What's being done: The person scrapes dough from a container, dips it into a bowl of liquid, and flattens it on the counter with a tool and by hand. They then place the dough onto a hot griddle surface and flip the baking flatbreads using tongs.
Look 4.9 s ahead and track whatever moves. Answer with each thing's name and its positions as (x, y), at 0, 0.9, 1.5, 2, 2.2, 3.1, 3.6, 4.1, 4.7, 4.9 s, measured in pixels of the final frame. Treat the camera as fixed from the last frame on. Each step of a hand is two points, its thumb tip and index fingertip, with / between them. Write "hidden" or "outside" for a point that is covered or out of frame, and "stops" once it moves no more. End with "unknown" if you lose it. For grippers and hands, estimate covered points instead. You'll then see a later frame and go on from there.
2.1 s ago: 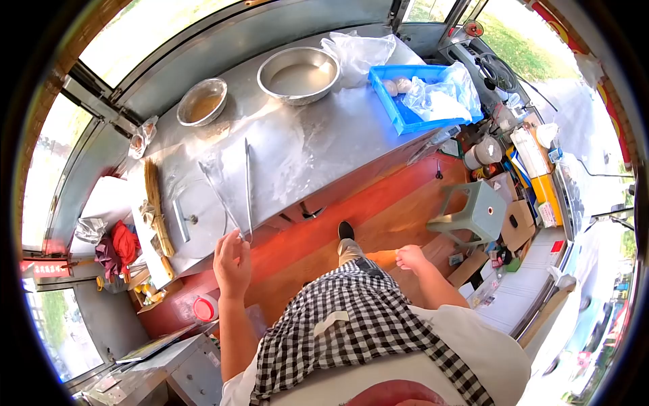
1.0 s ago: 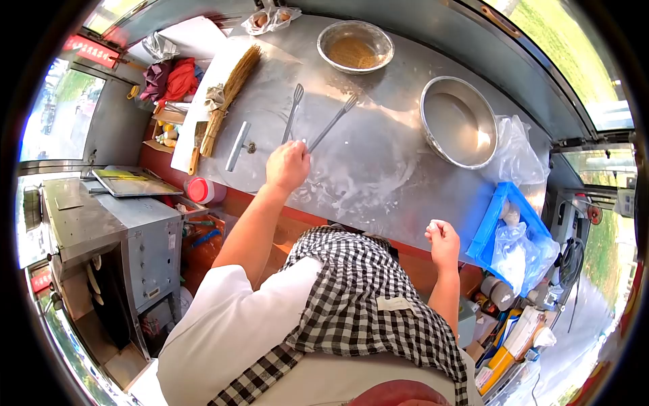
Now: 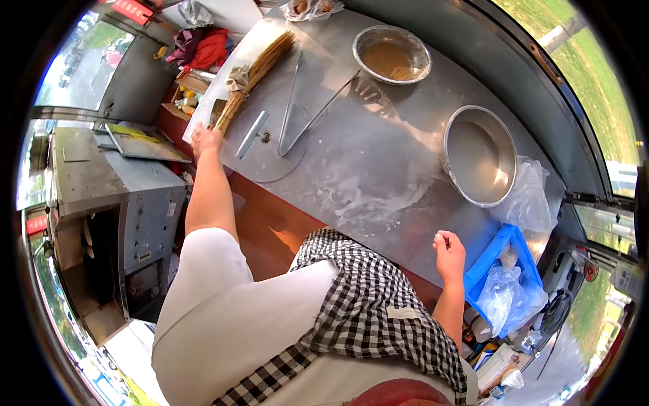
wooden-handled scraper: (214, 116) (191, 110) (476, 167) (517, 199) (521, 243) (514, 303) (529, 296) (533, 280) stops
crumpled thin plastic sheet: (507, 298) (507, 298) (507, 298) (507, 298) (507, 298) (522, 306) stops
left hand: (212, 128)/(199, 122) (199, 122)/(197, 118) (465, 167)/(463, 155) (504, 204)/(502, 196) (507, 261)/(508, 244) (501, 298)/(505, 287) (515, 277)/(518, 275) (533, 229)/(534, 229) (506, 173)/(503, 167) (533, 236)/(536, 232)
right hand: (438, 237)/(438, 235) (440, 264)/(440, 263) (483, 276)/(482, 273) (509, 278)/(508, 273) (506, 274)/(500, 268) (514, 311)/(508, 308) (527, 305)/(522, 301) (535, 292)/(534, 286) (544, 289)/(541, 286) (544, 285)/(541, 283)

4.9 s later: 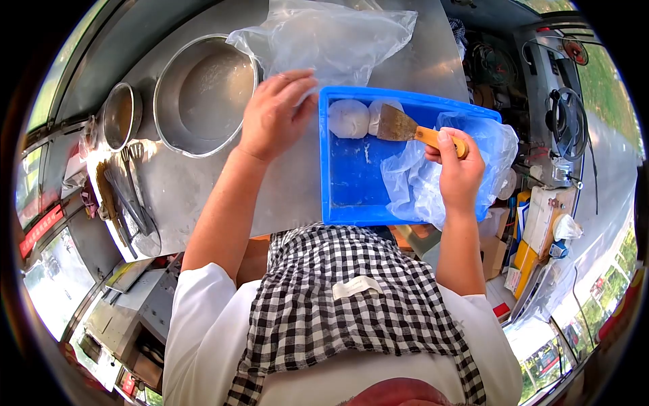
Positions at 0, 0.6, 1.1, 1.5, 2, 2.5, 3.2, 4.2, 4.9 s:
wooden-handled scraper: (416, 133) (402, 128) (391, 121) (387, 118) (381, 117) (404, 108) (456, 138) (420, 119) (357, 115)
piece of white dough: (381, 115) (381, 115) (381, 115) (381, 115) (381, 115) (381, 115) (381, 115) (381, 115) (324, 96)
crumpled thin plastic sheet: (431, 178) (431, 178) (431, 178) (431, 178) (431, 178) (431, 178) (444, 172) (439, 156) (439, 156)
left hand: (311, 96)/(311, 85) (354, 135)/(363, 123) (352, 128)/(353, 124) (350, 127)/(348, 124) (350, 126)/(348, 124) (349, 128)/(348, 125) (399, 170)/(409, 141) (371, 147)/(370, 110) (341, 129)/(297, 78)
right hand: (445, 133)/(441, 132) (420, 126)/(425, 127) (405, 118)/(413, 118) (399, 113)/(410, 113) (393, 108)/(404, 108) (408, 117)/(407, 104) (475, 135)/(475, 137) (439, 115)/(437, 117) (382, 111)/(386, 110)

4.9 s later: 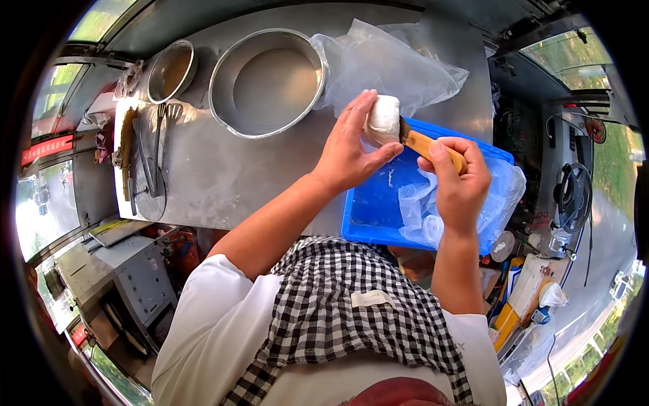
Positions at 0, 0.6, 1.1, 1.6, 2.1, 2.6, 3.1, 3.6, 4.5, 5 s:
wooden-handled scraper: (416, 140) (289, 71) (275, 66) (263, 81) (244, 100) (211, 136) (182, 156) (187, 146) stops
piece of white dough: (382, 119) (250, 85) (253, 88) (262, 94) (186, 129) (185, 162) (189, 161) stops
left hand: (394, 149)/(371, 95) (251, 80)/(253, 73) (252, 90)/(247, 74) (256, 75)/(256, 77) (174, 121)/(188, 110) (194, 152)/(180, 140) (204, 164)/(193, 143) (180, 166)/(177, 158) (167, 170)/(167, 164) (166, 171)/(168, 166)
right hand: (438, 142)/(439, 142) (311, 54)/(318, 62) (288, 49)/(298, 58) (277, 60)/(284, 68) (272, 84)/(280, 86) (229, 117)/(236, 117) (199, 158)/(201, 146) (201, 173)/(196, 152) (177, 183)/(173, 157) (175, 159)/(175, 166)

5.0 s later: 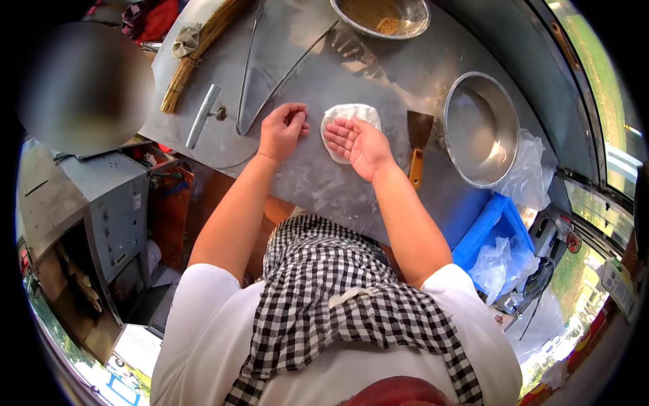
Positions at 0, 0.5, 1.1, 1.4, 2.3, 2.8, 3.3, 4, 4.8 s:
metal tongs: (266, 76) (266, 76) (266, 76) (266, 76) (266, 76) (266, 76) (263, 76) (259, 39) (259, 39)
round metal press with T-handle: (219, 114) (219, 114) (219, 114) (219, 114) (219, 114) (219, 114) (218, 115) (201, 171) (248, 159)
left hand: (301, 114)/(305, 109) (302, 110)/(304, 107) (301, 110)/(303, 107) (301, 110)/(304, 107) (374, 131)/(373, 101) (354, 141)/(362, 111) (205, 122)/(197, 117) (180, 184)/(174, 178) (237, 171)/(230, 164)
right hand: (351, 119)/(334, 122) (414, 15)/(396, 17) (388, 7)/(366, 11) (359, 109)/(345, 119) (422, 121)/(398, 124) (409, 125)/(389, 125) (276, 91)/(282, 100) (356, 101)/(364, 94) (414, 124)/(408, 119)

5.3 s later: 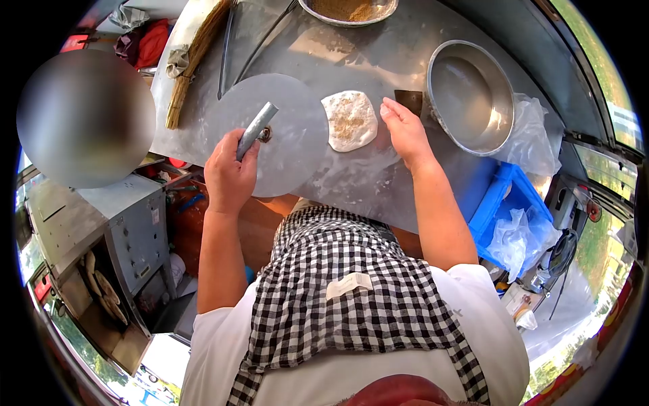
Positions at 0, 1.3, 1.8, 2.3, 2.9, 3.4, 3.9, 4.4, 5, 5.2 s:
round metal press with T-handle: (266, 134) (348, 127) (349, 123) stops
left hand: (255, 143)/(248, 136) (352, 108)/(345, 78) (351, 105)/(342, 74) (344, 113)/(338, 86) (339, 120)/(342, 91) (350, 123)/(341, 88) (352, 127)/(336, 84) (352, 119)/(336, 77) (354, 139)/(342, 97) (355, 142)/(341, 100)
right hand: (384, 109)/(385, 101) (359, 110)/(366, 85) (358, 107)/(366, 82) (356, 108)/(368, 81) (359, 109)/(368, 82) (356, 105)/(367, 78) (355, 103)/(366, 75) (356, 98)/(366, 72) (361, 110)/(370, 85) (361, 112)/(371, 86)

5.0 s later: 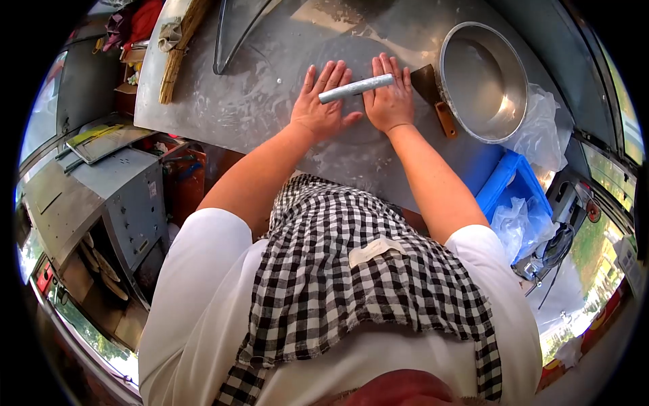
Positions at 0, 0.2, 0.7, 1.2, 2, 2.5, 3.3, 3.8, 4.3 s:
round metal press with T-handle: (355, 95) (354, 93) (354, 91) (354, 89) (359, 88) (344, 88) (200, 110) (204, 96) (204, 96)
left hand: (358, 114)/(347, 71) (358, 118)/(346, 74) (355, 105)/(339, 62) (353, 102)/(338, 61) (360, 106)/(359, 78) (347, 93)/(343, 84) (182, 113)/(174, 112) (188, 103)/(176, 99) (304, 91)/(300, 76)
right hand: (367, 85)/(378, 60) (367, 87)/(379, 60) (365, 81)/(378, 54) (368, 82)/(379, 55) (369, 82)/(385, 52) (432, 113)/(444, 94) (378, 86)/(393, 81) (379, 78)/(381, 82) (353, 81)/(357, 83)

